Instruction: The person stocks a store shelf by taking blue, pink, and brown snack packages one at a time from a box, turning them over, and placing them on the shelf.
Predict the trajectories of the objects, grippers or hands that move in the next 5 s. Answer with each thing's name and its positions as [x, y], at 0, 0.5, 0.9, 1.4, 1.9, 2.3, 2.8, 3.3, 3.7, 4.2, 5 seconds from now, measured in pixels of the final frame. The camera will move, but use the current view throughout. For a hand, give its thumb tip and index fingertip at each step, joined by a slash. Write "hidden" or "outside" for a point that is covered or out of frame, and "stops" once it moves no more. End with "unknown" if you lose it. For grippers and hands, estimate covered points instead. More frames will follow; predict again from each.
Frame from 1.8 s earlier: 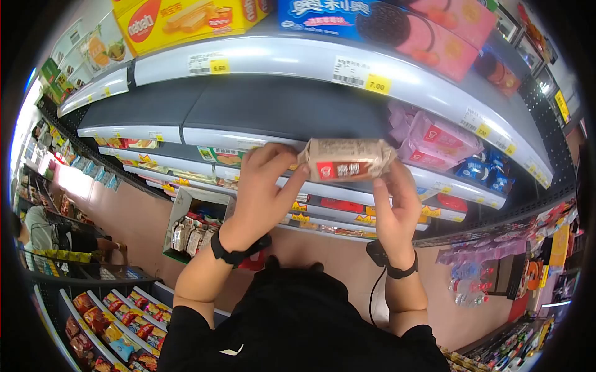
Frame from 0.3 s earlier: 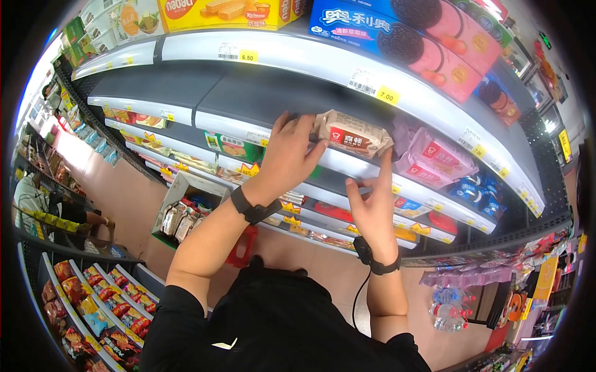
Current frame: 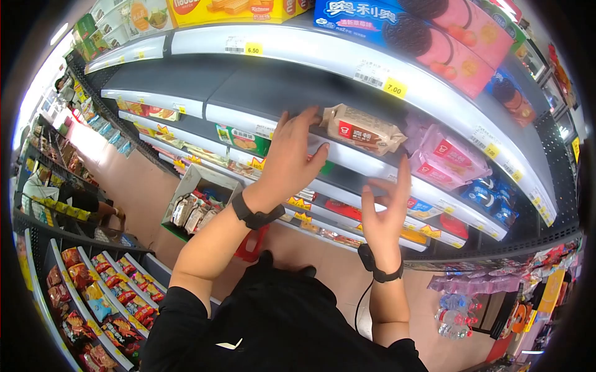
brown snack package with red label: hidden [209, 232] [209, 232] [210, 231] [213, 233] [204, 224] [207, 214] [237, 214] [309, 196] [367, 149] [375, 129]
left hand: [323, 145]/[317, 111] [262, 252]/[262, 243] [231, 246]/[229, 242] [201, 240]/[199, 238] [202, 243]/[204, 243] [197, 238]/[195, 234] [185, 212]/[187, 210] [219, 212]/[224, 196] [267, 198]/[274, 171] [319, 147]/[317, 119] [330, 133]/[325, 108]
right hand: [367, 189]/[405, 158] [308, 251]/[306, 245] [276, 265]/[277, 256] [224, 238]/[226, 229] [216, 225]/[220, 223] [211, 221]/[213, 217] [215, 209]/[219, 205] [249, 216]/[256, 208] [316, 213]/[338, 191] [371, 166]/[391, 146] [365, 145]/[396, 122]

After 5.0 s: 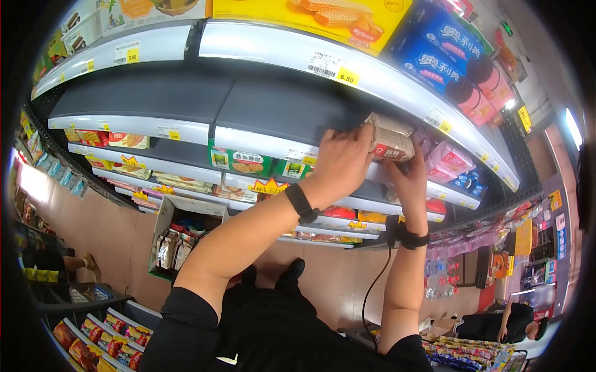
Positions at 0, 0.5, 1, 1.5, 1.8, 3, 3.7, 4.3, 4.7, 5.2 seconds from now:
brown snack package with red label: [391, 144] [393, 146] [386, 146] [382, 133] stops
brown snack package with red label: [197, 260] [197, 260] [197, 260] [197, 260] [198, 258] [226, 258] [334, 217] [390, 155] [386, 141] [386, 144]
left hand: [369, 154]/[368, 133] [364, 153]/[361, 139] [332, 182]/[335, 155] [204, 272]/[200, 266] [195, 276]/[190, 272] [213, 257]/[216, 253] [319, 229]/[316, 205] [378, 163]/[373, 139] [373, 151]/[364, 131] [373, 156]/[366, 134]
right hand: [389, 160]/[409, 138] [386, 161]/[414, 139] [394, 172]/[421, 153] [262, 252]/[258, 243] [222, 259]/[219, 251] [243, 256]/[242, 247] [345, 231]/[356, 212] [405, 176]/[421, 155] [401, 166]/[417, 149] [397, 170]/[418, 156]

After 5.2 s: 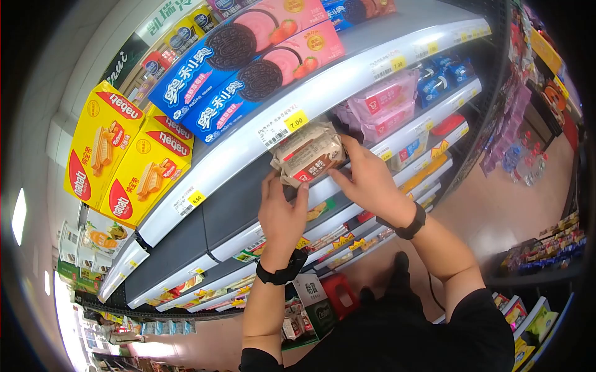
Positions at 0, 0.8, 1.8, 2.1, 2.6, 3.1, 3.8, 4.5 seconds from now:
brown snack package with red label: [289, 329] [289, 329] [289, 329] [289, 329] [288, 327] [296, 321] [306, 306] [326, 239]
left hand: [304, 185]/[286, 172] [301, 189]/[274, 173] [320, 331]/[316, 329] [304, 332]/[299, 330] [293, 337]/[286, 337] [284, 330]/[288, 323] [290, 313]/[291, 306] [303, 267]/[291, 249]
right hand: [336, 172]/[343, 139] [340, 178]/[350, 134] [338, 306]/[336, 303] [314, 317]/[316, 316] [311, 329]/[310, 326] [305, 311]/[301, 303] [322, 295]/[324, 292] [346, 241]/[345, 215]

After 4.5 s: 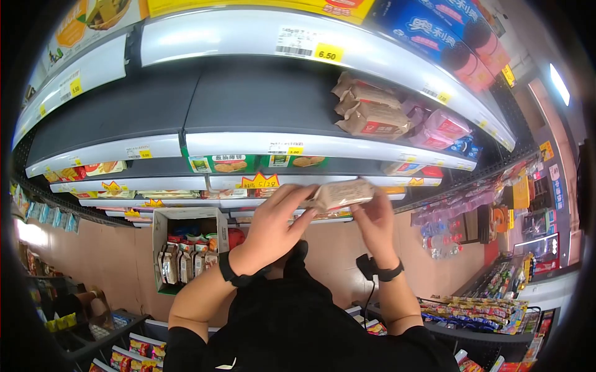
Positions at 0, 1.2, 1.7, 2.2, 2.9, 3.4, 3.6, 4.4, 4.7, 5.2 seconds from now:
brown snack package with red label: [343, 194] [382, 121] [381, 119] [375, 121] stops
brown snack package with red label: [185, 266] [185, 266] [185, 266] [185, 266] [185, 266] [179, 261] [201, 262] [243, 255] [244, 251] [281, 221]
left hand: [312, 212]/[312, 186] [356, 129]/[352, 113] [349, 142]/[348, 112] [278, 238]/[277, 228] [175, 281]/[160, 274] [177, 275]/[164, 271] [188, 269]/[190, 266] [211, 260]/[217, 250] [220, 258]/[225, 251] [269, 236]/[261, 224]
right hand: [351, 207]/[362, 183] [386, 137]/[401, 122] [383, 148]/[410, 122] [335, 204]/[332, 198] [250, 276]/[243, 265] [239, 281]/[233, 271] [239, 276]/[232, 261] [261, 251]/[263, 250] [266, 248]/[270, 246] [311, 235]/[309, 217]

